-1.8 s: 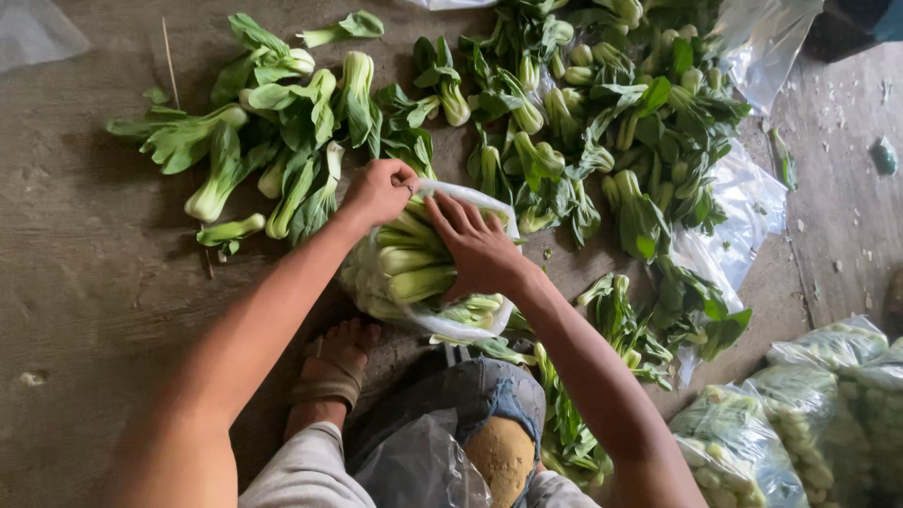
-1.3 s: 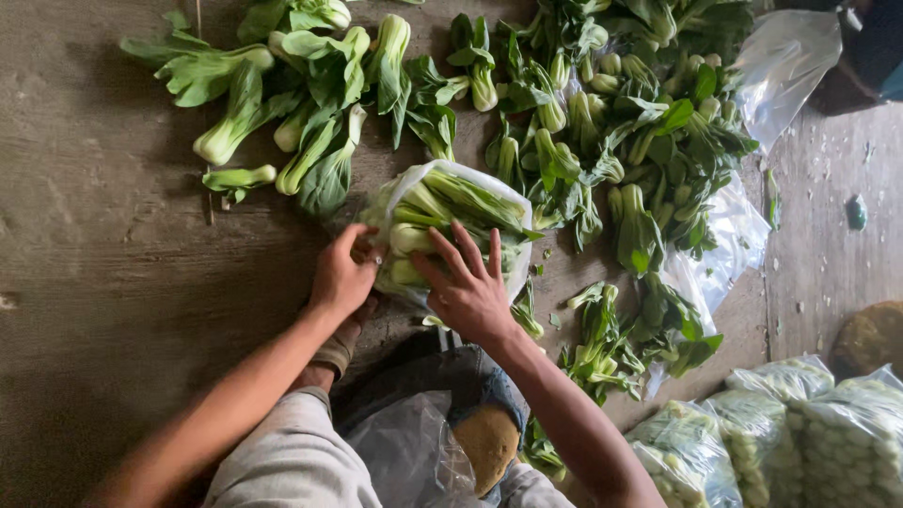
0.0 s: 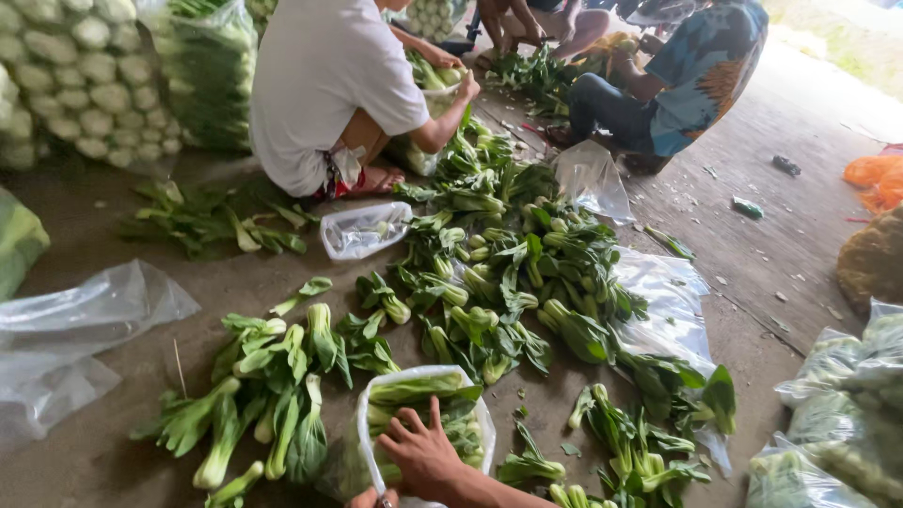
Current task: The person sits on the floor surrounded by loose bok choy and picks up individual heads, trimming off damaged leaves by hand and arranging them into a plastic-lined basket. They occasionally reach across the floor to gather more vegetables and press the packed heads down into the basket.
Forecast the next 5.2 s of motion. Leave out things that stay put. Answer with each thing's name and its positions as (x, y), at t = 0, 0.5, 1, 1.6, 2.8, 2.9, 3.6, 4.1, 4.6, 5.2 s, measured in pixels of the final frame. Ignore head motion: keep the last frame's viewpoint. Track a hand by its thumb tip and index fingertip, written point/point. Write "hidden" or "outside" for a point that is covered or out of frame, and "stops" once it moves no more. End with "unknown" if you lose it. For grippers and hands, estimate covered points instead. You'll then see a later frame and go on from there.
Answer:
white plastic bag of bok choy: (420, 430) (431, 415) (427, 403) (438, 403) (443, 429) (439, 441) (437, 447) (437, 455) (433, 437) (435, 451)
left hand: (398, 445)/(396, 449) (390, 407)/(386, 394) (354, 381)/(354, 374) (371, 377)/(368, 372) (393, 399)/(369, 386) (392, 426)/(353, 413) (348, 459)/(348, 454) (407, 390)/(409, 388) (405, 369)/(406, 368) outside
right hand: (390, 484)/(378, 440) (383, 432)/(371, 415) (419, 445)/(410, 413) (482, 405)/(486, 404) (496, 417)/(499, 422) (497, 426)/(506, 434) (510, 448)/(509, 430) (409, 410)/(407, 392) (392, 394)/(385, 383) (380, 451)/(394, 407)

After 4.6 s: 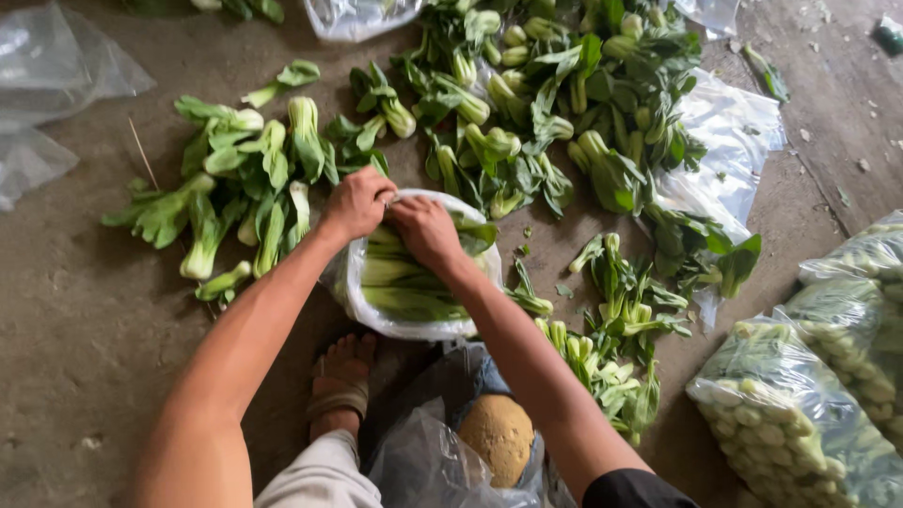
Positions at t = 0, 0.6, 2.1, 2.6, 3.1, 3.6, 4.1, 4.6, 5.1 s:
white plastic bag of bok choy: (419, 265) (423, 276) (427, 280) (424, 276) (422, 273) (438, 278) (426, 276) stops
left hand: (397, 186)/(400, 185) (363, 317)/(355, 324) (444, 268)/(437, 216) (434, 271)/(441, 232) (455, 290)/(461, 247) (404, 285)/(400, 269) (382, 339)/(386, 351) (380, 322)/(373, 324) (364, 330)/(372, 323)
right hand: (376, 215)/(369, 201) (364, 268)/(383, 226) (459, 222)/(467, 222) (475, 224)/(478, 224) (478, 288)/(475, 284) (496, 281)/(510, 253) (387, 327)/(387, 313) (402, 325)/(405, 306) (405, 318)/(406, 309)

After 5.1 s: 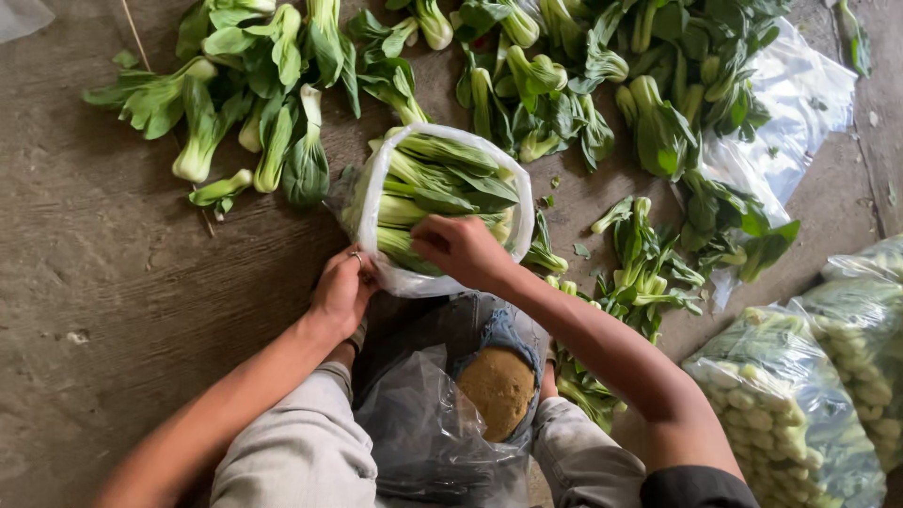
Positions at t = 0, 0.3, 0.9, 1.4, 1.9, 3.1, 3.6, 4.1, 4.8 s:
left hand: (369, 258)/(378, 253) (352, 256)/(369, 241) (455, 230)/(472, 194) (456, 231)/(468, 185) (444, 278)/(446, 268) (466, 334)/(467, 322) (472, 340)/(471, 322) (460, 369)/(466, 351) (538, 96)/(522, 48)
right hand: (416, 252)/(418, 242) (378, 252)/(386, 244) (484, 259)/(486, 278) (517, 242)/(499, 258) (632, 314)/(643, 320) (624, 299)/(647, 288) (591, 318)/(606, 320) (621, 121)/(681, 83) (555, 84)/(569, 70)

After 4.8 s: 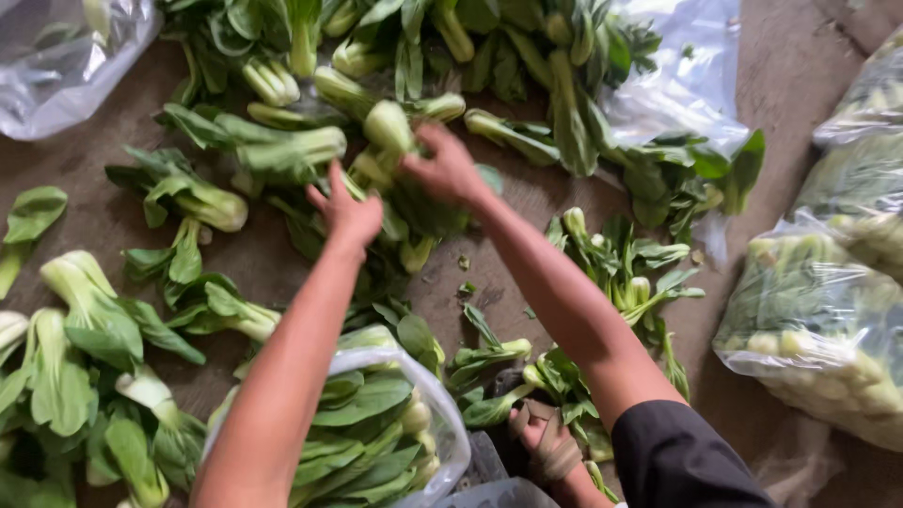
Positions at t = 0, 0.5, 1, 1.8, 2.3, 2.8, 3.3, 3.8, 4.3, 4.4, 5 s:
large bok choy head: (395, 144) (585, 307) (440, 436) outside outside outside outside outside outside outside outside
plump bok choy head: hidden hidden (631, 356) (650, 298) (460, 450) (442, 471) (451, 487) (406, 501) outside outside (347, 503)
loose bunch of leafy bok choy: (402, 198) (563, 321) (570, 318) stops
left hand: (381, 190)/(331, 148) (600, 359)/(582, 329) (460, 423)/(441, 378) outside outside/(389, 424) outside/(387, 441) outside/(412, 457) outside/(419, 474) outside/(351, 488) outside/(348, 503) outside/(354, 459)
right hand: (391, 165)/(400, 131) (594, 302)/(592, 272) (519, 451)/(515, 415) (622, 311)/(662, 296) (443, 488)/(484, 421) (454, 487)/(476, 430) outside/(469, 454) outside outside outside (574, 370)/(593, 340)

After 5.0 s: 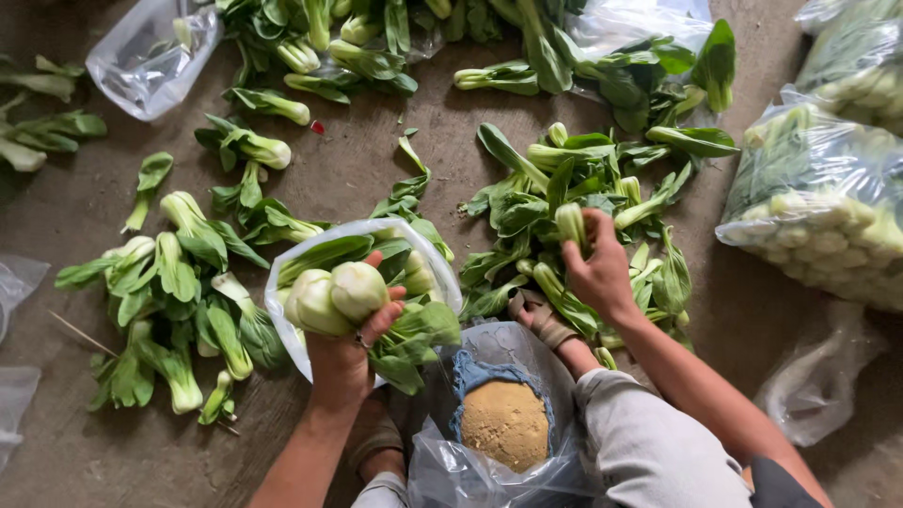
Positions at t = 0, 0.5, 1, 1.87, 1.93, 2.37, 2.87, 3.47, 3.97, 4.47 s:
large bok choy head: (317, 305) (383, 313) (416, 330) (267, 384) (257, 387) (192, 411) (200, 396) (208, 382) (228, 360) (339, 307)
plump bok choy head: (361, 294) (426, 301) (454, 313) (293, 355) (282, 357) (215, 375) (271, 380) (235, 351) (265, 335) (373, 291)
small bok choy head: (570, 229) (468, 281) (491, 294) hidden hidden hidden hidden hidden hidden (406, 270)
slender green bok choy head: hidden hidden hidden hidden hidden hidden hidden hidden (595, 230) (448, 266)
left hand: (395, 311)/(364, 263) (460, 318)/(437, 270) (491, 325)/(442, 285) unknown
right hand: (560, 239)/(575, 213) (469, 300)/(480, 259) (480, 370)/(502, 276) (632, 188)/(634, 167) (621, 194)/(624, 166) (621, 196)/(630, 174) (636, 193)/(651, 186) (586, 239)/(563, 216) (624, 250)/(614, 219) (463, 301)/(456, 238)

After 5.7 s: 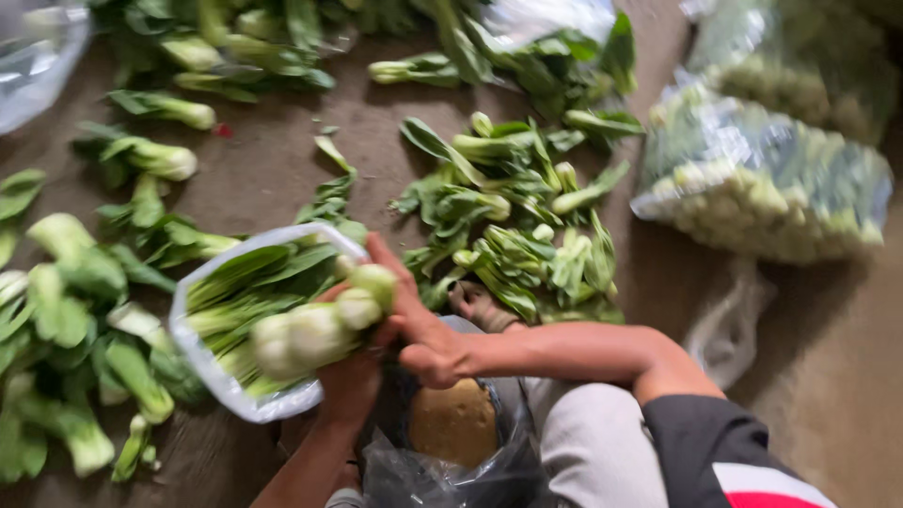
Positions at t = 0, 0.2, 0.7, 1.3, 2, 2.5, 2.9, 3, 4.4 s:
white plastic bag of bok choy: (265, 313) (265, 313) (265, 313) (265, 313) (265, 313) (265, 313) (280, 314) (282, 312) (294, 313)
large bok choy head: (279, 347) (261, 342) (217, 340) (260, 322) (323, 324) (135, 341) (321, 261) (311, 253) (271, 261)
plump bok choy head: (319, 333) (304, 338) (248, 340) (296, 312) (361, 318) (181, 339) (339, 276) (335, 270) (304, 272)
small bok choy head: (357, 309) (345, 319) (280, 329) (333, 299) (396, 301) (226, 345) (359, 298) (350, 289) (332, 289)
slender green bok choy head: (374, 286) (364, 301) (313, 322) (362, 297) (411, 287) (254, 352) (366, 315) (357, 304) (345, 305)
small bok choy head: (483, 271) (483, 271) (469, 263) (391, 276) (431, 281) (273, 360) (366, 335) (355, 319) (353, 320)
left hand: (396, 322)/(346, 281) (381, 342)/(345, 301) (340, 352)/(332, 333) (360, 332)/(345, 299) (414, 322)/(392, 286) (235, 399)/(236, 340) (341, 335)/(351, 308) (323, 321)/(323, 292) (312, 326)/(319, 284)
right hand: (406, 362)/(371, 258) (388, 389)/(352, 292) (451, 289)/(462, 274) (393, 293)/(379, 246) (414, 336)/(427, 241) (407, 259)/(404, 234) (368, 293)/(359, 276) (372, 297)/(364, 281) (370, 273)/(364, 273)

